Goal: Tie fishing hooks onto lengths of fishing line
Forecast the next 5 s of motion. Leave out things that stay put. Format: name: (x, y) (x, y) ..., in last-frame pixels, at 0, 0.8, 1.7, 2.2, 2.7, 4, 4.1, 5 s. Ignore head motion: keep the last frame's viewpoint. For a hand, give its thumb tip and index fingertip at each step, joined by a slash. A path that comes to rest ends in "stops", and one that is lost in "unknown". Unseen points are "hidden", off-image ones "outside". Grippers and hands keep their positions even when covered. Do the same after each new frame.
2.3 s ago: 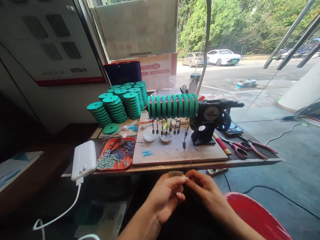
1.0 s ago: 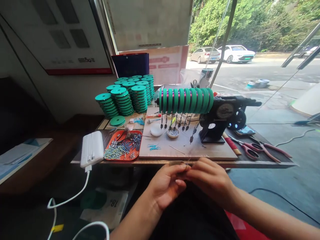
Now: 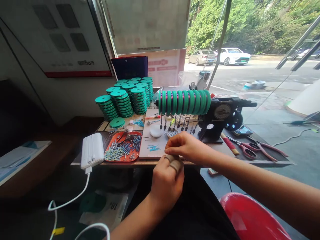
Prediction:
thin fishing line with tackle: (173, 155) (170, 149) (182, 166) (170, 154) (186, 164) (173, 158) (172, 154) (192, 166)
left hand: (182, 166)/(188, 171) (174, 164)/(181, 158) (182, 167)/(183, 171) (175, 165)/(185, 161) (187, 168)/(184, 166) (180, 166)/(185, 165) (177, 166)/(184, 161) (191, 170)/(190, 168)
right hand: (168, 152)/(170, 155) (167, 147)/(170, 151) (183, 185)/(190, 191) (165, 152)/(167, 153) (192, 182)/(184, 180) (175, 155)/(179, 161) (169, 152)/(174, 156) (192, 174)/(188, 177)

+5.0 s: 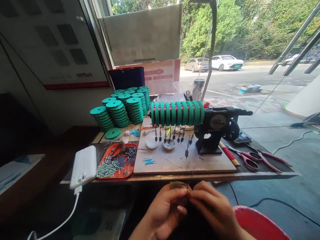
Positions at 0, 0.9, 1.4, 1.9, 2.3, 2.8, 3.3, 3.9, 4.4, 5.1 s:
left hand: (188, 191)/(187, 187) (188, 188)/(189, 193) (189, 189)/(187, 191) (191, 193)/(190, 191) (192, 191)/(189, 189) (191, 192)/(188, 189) (189, 190)/(187, 191) (183, 200)/(186, 189) (188, 197)/(188, 194) (191, 190)/(188, 187)
right hand: (190, 195)/(185, 198) (187, 187)/(188, 190) (198, 201)/(194, 198) (197, 179)/(191, 181) (200, 191)/(191, 189) (200, 193)/(189, 190) (191, 183)/(190, 186) (188, 186)/(188, 189) (187, 188)/(185, 191) (186, 192)/(186, 204)

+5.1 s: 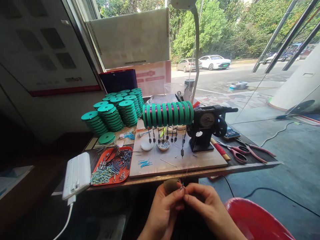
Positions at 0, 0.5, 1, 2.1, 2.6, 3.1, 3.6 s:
thin fishing line with tackle: (184, 183) (189, 177) (187, 176) (149, 178) (151, 185) (156, 182) (166, 189)
left hand: (186, 189)/(184, 186) (184, 189)/(186, 185) (184, 182)/(181, 187) (151, 180)/(147, 188) (151, 187)/(147, 187) (154, 188)/(153, 195) (160, 190)/(164, 192)
right hand: (182, 192)/(182, 203) (193, 168)/(194, 176) (192, 170)/(192, 178) (140, 164)/(140, 162) (124, 157)/(125, 150) (169, 202)/(174, 213) (175, 193)/(173, 194)

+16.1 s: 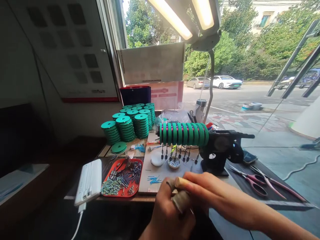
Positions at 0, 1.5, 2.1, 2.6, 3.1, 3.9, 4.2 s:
pink-handled scissors: (253, 181) (253, 181) (233, 207) outside outside (246, 201) (257, 187)
red stick tool with yellow tip: (193, 187) (242, 181) (241, 190) stops
thin fishing line with tackle: (179, 189) hidden (179, 209) (179, 216) (178, 217) (179, 213) (179, 214)
right hand: (182, 185)/(189, 202) (257, 181)/(258, 186) unknown

